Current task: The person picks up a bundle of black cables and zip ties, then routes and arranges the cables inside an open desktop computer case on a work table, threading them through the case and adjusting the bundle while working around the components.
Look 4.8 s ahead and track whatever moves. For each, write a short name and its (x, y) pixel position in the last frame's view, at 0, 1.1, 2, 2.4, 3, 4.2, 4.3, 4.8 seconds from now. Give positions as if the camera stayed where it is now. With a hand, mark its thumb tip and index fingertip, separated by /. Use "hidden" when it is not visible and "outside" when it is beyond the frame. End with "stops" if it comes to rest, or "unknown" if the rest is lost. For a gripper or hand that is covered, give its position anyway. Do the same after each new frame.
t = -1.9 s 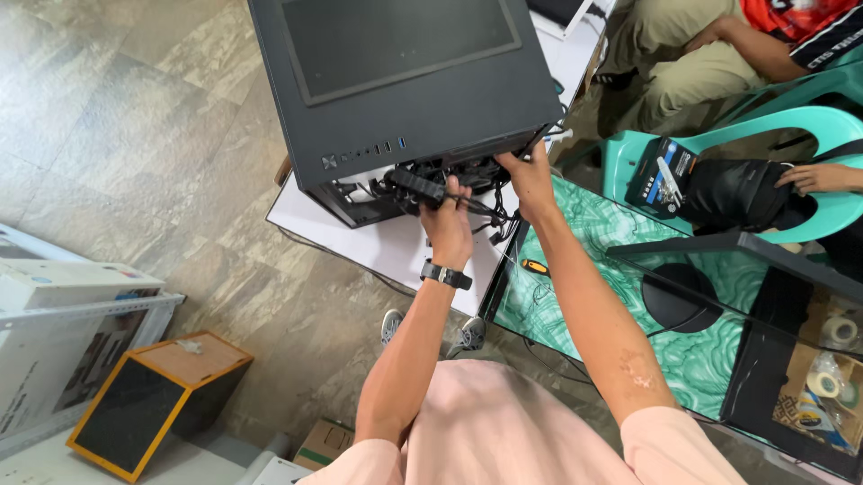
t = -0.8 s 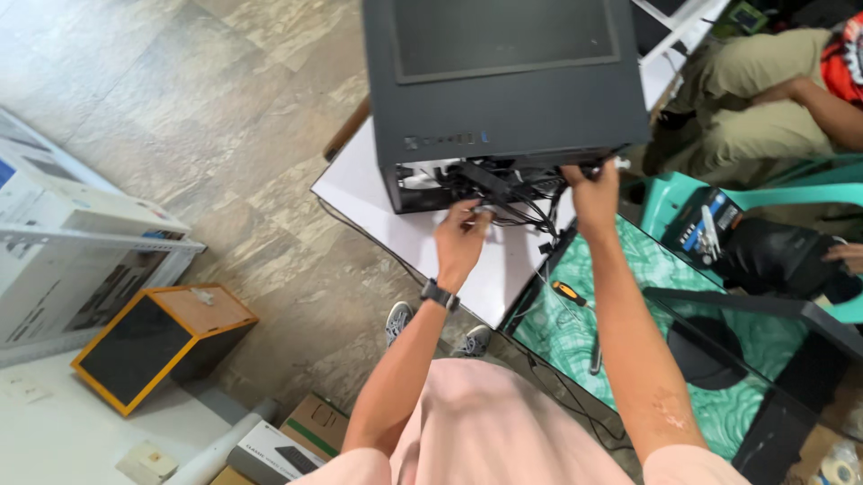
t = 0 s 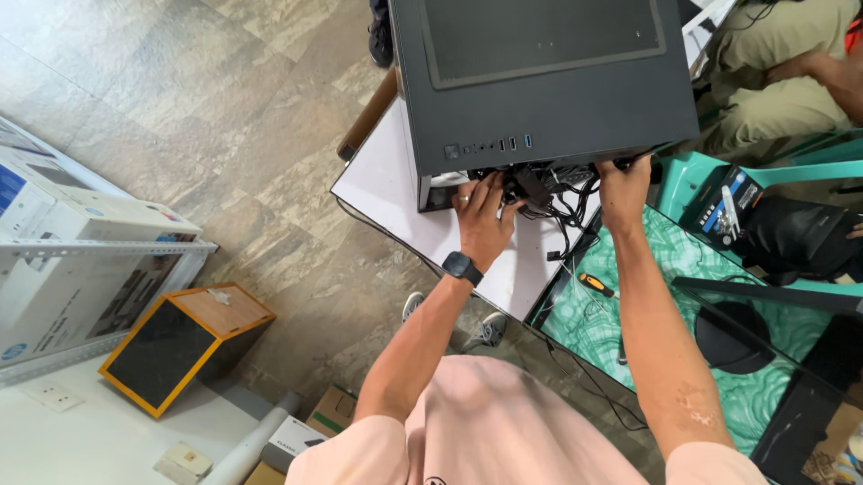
black cable bundle: (537, 189) (533, 180) (530, 166) (524, 163) (522, 163) (519, 168) (522, 169) (525, 163)
left hand: (519, 199)/(502, 172) (510, 182)/(468, 149) (515, 167)/(513, 146) (529, 168)/(505, 145) (492, 155)/(485, 146) (479, 170)/(474, 160) (489, 166)/(482, 155) (517, 175)/(499, 157)
right hand: (597, 152)/(616, 136) (598, 143)/(612, 132) (580, 130)/(597, 116) stops

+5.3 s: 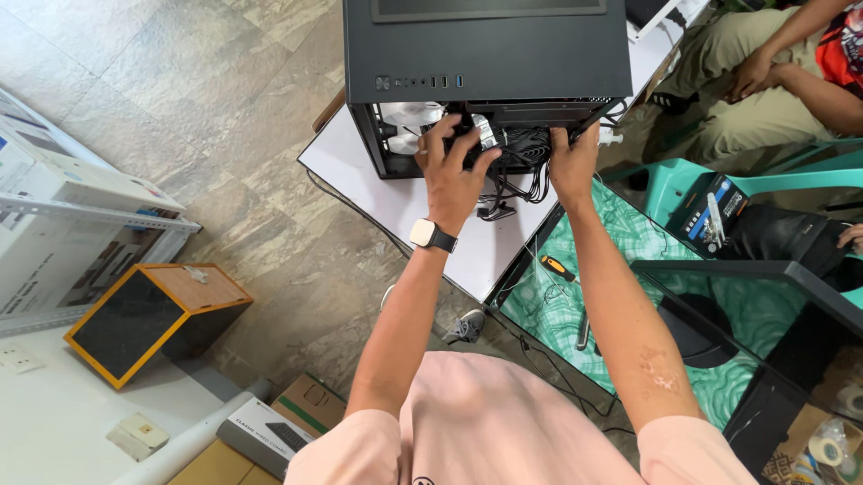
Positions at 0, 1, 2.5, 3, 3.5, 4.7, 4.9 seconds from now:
left hand: (499, 154)/(479, 134) (467, 155)/(473, 120) (482, 145)/(483, 144) (479, 152)/(476, 127) (468, 137)/(474, 125) (489, 146)/(474, 129) (484, 131)/(474, 133)
right hand: (556, 120)/(572, 103) (552, 122)/(571, 106) (551, 128)/(571, 108) (550, 129)/(569, 106) (546, 130)/(567, 104) (532, 127)/(568, 109) (538, 151)/(571, 109)

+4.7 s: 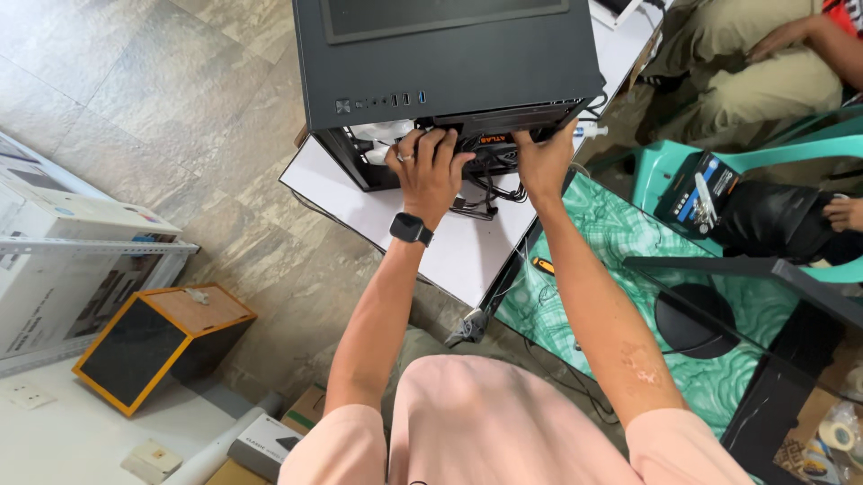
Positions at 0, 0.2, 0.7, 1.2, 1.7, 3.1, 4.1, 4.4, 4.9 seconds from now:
black cable bundle: (477, 159) (484, 157) (485, 156) (489, 158) (491, 158) (488, 157) (451, 159) (472, 161) (484, 172)
left hand: (469, 150)/(452, 135) (463, 135)/(453, 138) (468, 141)/(451, 134) (465, 134)/(452, 136) (467, 132)/(453, 135) (470, 131)/(455, 129) (413, 171)/(410, 161) (415, 151)/(418, 147) (452, 180)/(436, 153)
right hand: (513, 126)/(548, 104) (520, 150)/(551, 105) (532, 122)/(549, 103) (538, 152)/(534, 153) (545, 140)/(545, 139) (544, 120)/(550, 132) (489, 165)/(494, 160) (548, 106)/(562, 92) (575, 44)/(601, 18)

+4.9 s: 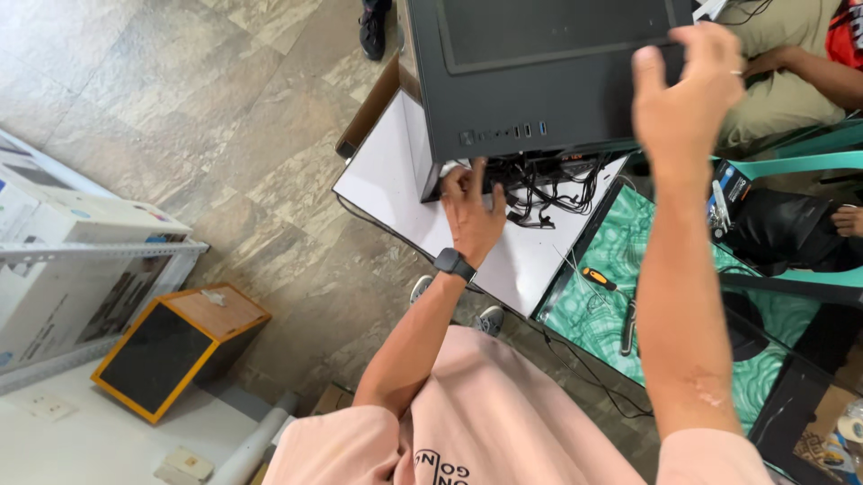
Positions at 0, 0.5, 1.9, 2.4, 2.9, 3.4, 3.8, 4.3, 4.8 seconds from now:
black cable bundle: (529, 181) (533, 185) (539, 186) (531, 177) (526, 174) (527, 173) (524, 179) (524, 179) (531, 201)
left hand: (498, 188)/(483, 161) (514, 193)/(506, 168) (505, 177)/(506, 163) (458, 179)/(462, 174) (465, 162)/(462, 160) (477, 155)/(475, 162) (477, 207)/(471, 196) (486, 210)/(481, 194) (516, 235)/(493, 197)
right hand: (648, 65)/(676, 41) (668, 48)/(707, 45) (659, 60)/(697, 39) (659, 53)/(692, 34) (652, 53)/(688, 32) (651, 48)/(688, 33) (707, 94)/(733, 82) (579, 221)/(604, 196) (568, 212)/(564, 204)

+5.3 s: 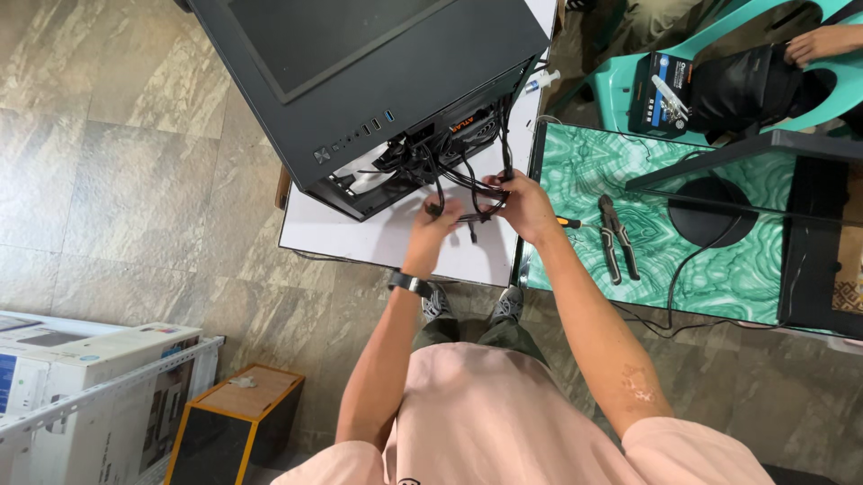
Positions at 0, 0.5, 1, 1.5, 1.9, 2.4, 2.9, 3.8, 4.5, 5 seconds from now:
white zip tie: (523, 220) (523, 220) (523, 220) (523, 220) (523, 220) (523, 220) hidden hidden (523, 220) (526, 186)
left hand: (451, 213)/(449, 195) (462, 174)/(469, 167) (488, 155)/(489, 174) (475, 147)/(493, 156) (489, 148)/(494, 172) (501, 157)/(492, 185) (490, 144)/(493, 178) (480, 171)/(493, 176) (473, 161)/(477, 181) (469, 173)/(490, 173)
right hand: (506, 184)/(500, 178) (496, 186)/(485, 177) (482, 198)/(476, 210) (509, 230)/(503, 212) (511, 163)/(509, 167) (522, 161)/(515, 130) (527, 156)/(534, 142) (486, 194)/(492, 196) (526, 223)/(527, 215) (533, 193)/(531, 188)

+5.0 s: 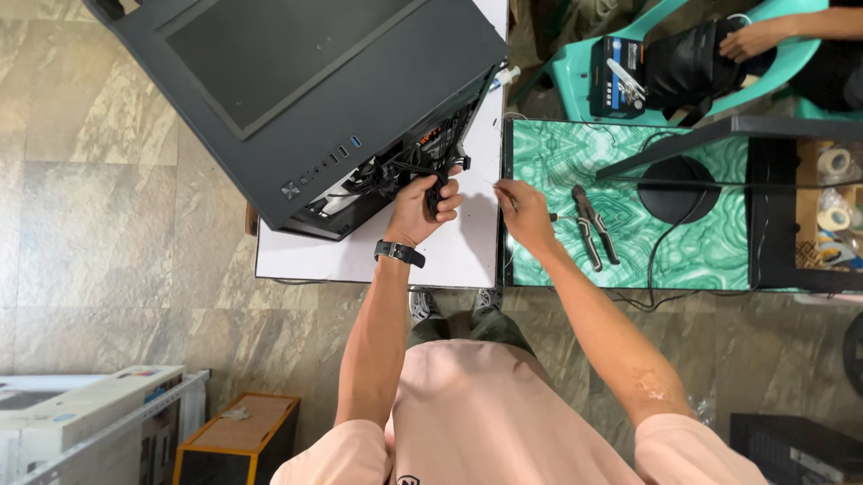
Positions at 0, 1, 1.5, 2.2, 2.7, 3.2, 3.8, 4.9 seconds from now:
black cable bundle: (433, 190) (421, 183) (408, 177) (418, 182) (414, 178) (394, 167) (396, 168) (422, 184)
white zip tie: (491, 183) (449, 180) (452, 171) (442, 174) (412, 184) (397, 182) (399, 186) (426, 181)
left hand: (432, 178)/(453, 175) (414, 176)/(420, 177) (401, 174)/(406, 176) (405, 180)/(419, 182) (409, 178)/(407, 165) (409, 169)/(421, 160) (411, 171)/(421, 158) (420, 182)/(417, 175)
right hand: (499, 190)/(495, 185) (457, 179)/(451, 181) (464, 157)/(457, 162) (465, 158)/(460, 158) (421, 176)/(412, 166) (401, 165)/(393, 164) (405, 171)/(395, 172) (437, 159)/(431, 160)

